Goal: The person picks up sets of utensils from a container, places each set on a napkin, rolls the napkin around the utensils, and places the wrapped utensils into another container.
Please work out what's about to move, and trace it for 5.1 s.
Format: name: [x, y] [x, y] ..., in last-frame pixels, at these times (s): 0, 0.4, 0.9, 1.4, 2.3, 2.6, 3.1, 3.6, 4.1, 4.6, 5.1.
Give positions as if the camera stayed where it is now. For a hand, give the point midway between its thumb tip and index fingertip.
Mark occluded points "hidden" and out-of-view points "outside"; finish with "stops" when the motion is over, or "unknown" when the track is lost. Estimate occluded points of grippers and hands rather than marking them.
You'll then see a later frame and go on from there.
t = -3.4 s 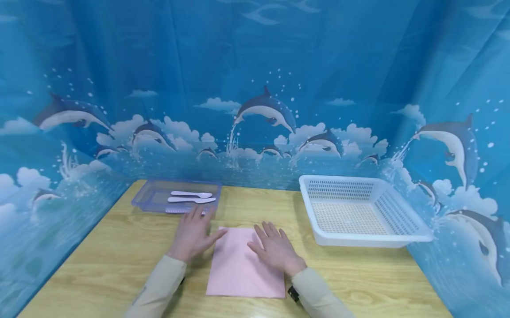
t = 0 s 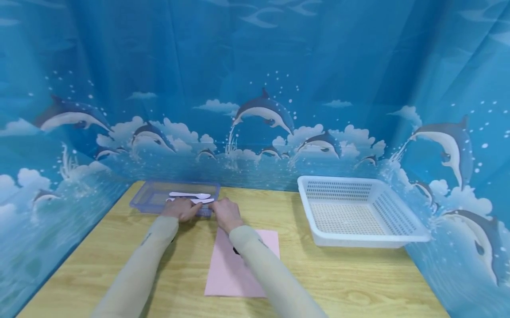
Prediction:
white plastic fork: [195, 210] [193, 207] [188, 202] [188, 201] [186, 196] [189, 198] [198, 204] [208, 204] [216, 205] [227, 225] [235, 236]
left hand: [198, 208] [195, 209] [194, 203] [194, 200] [196, 198] [199, 199] [207, 202] [211, 205] [221, 206] [233, 218] [239, 228]
right hand: [213, 211] [212, 211] [212, 212] [212, 212] [209, 210] [214, 209] [221, 222] [226, 238] [237, 235] [244, 235] [247, 235]

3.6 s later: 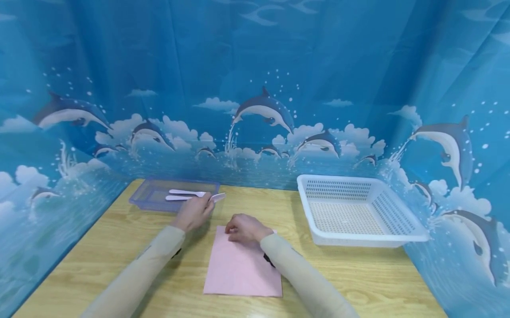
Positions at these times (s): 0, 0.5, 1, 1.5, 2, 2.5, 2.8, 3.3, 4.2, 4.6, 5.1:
white plastic fork: [207, 203] [215, 205] [227, 225] [236, 236] [241, 237] stops
left hand: [210, 204] [220, 205] [232, 217] [238, 227] [241, 225] [243, 232] [245, 233] [245, 233] stops
right hand: [225, 237] [236, 234] [243, 234] [246, 234] [246, 233] [243, 235] [246, 234] [246, 234] [247, 233] stops

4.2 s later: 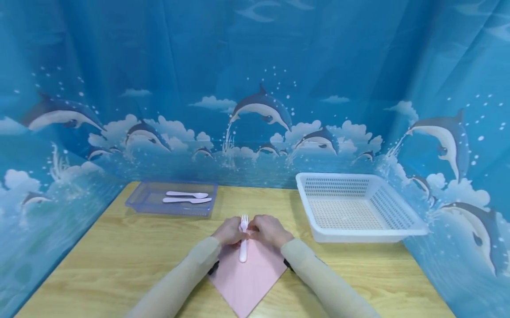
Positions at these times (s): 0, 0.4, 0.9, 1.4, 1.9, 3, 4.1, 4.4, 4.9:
left hand: [246, 234] [246, 235] [245, 237] [245, 237] [245, 238] [237, 226] [196, 199] [188, 203] [188, 202]
right hand: [247, 233] [247, 232] [250, 231] [250, 231] [250, 231] [245, 224] [211, 214] [207, 214] [210, 218]

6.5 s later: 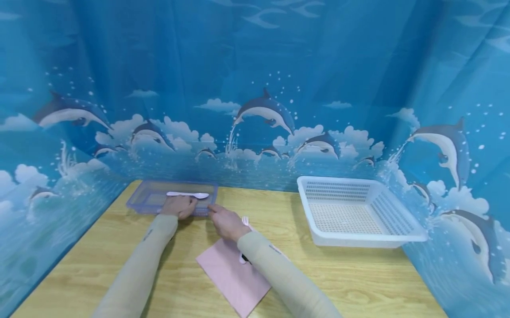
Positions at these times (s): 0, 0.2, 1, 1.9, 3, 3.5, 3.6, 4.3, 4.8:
white plastic knife: [194, 209] [194, 207] [190, 198] [201, 197] [219, 202] [229, 215] [231, 219] [234, 232] [235, 236]
left hand: [190, 205] [190, 205] [196, 192] [206, 198] [221, 201] [232, 211] [234, 213] [235, 227] [237, 230]
right hand: [211, 219] [211, 218] [211, 219] [227, 217] [250, 235] [253, 242] [254, 244] [255, 248] [256, 249]

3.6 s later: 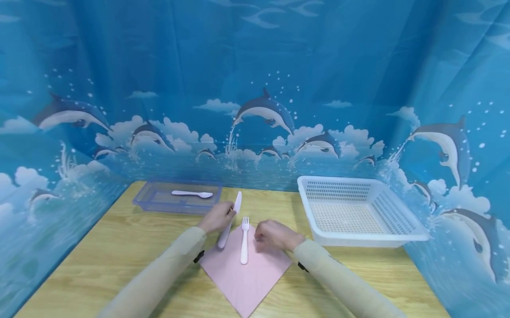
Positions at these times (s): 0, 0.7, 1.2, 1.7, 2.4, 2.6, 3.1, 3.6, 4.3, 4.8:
white plastic knife: [231, 219] [234, 233] [235, 236] [235, 237] [236, 239] [237, 239] [236, 239] [235, 245] stops
left hand: [234, 214] [235, 228] [237, 231] [237, 231] [237, 232] [237, 233] [236, 232] [232, 229] [226, 220] [208, 203]
right hand: [255, 245] [255, 248] [256, 250] [256, 250] [257, 251] [258, 252] [257, 251] [260, 251] [247, 239] [225, 226]

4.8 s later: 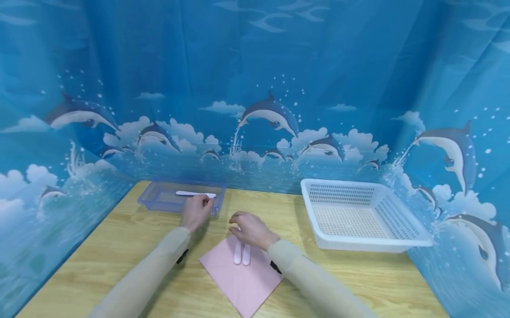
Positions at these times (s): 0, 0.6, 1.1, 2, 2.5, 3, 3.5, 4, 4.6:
white plastic spoon: [196, 193] [196, 193] [196, 193] [196, 194] [197, 195] [192, 197] [188, 200] [187, 196] [183, 190]
left hand: [211, 203] [198, 199] [199, 200] [200, 196] [202, 196] [203, 199] [203, 200] [196, 197] [203, 198]
right hand: [228, 227] [216, 222] stops

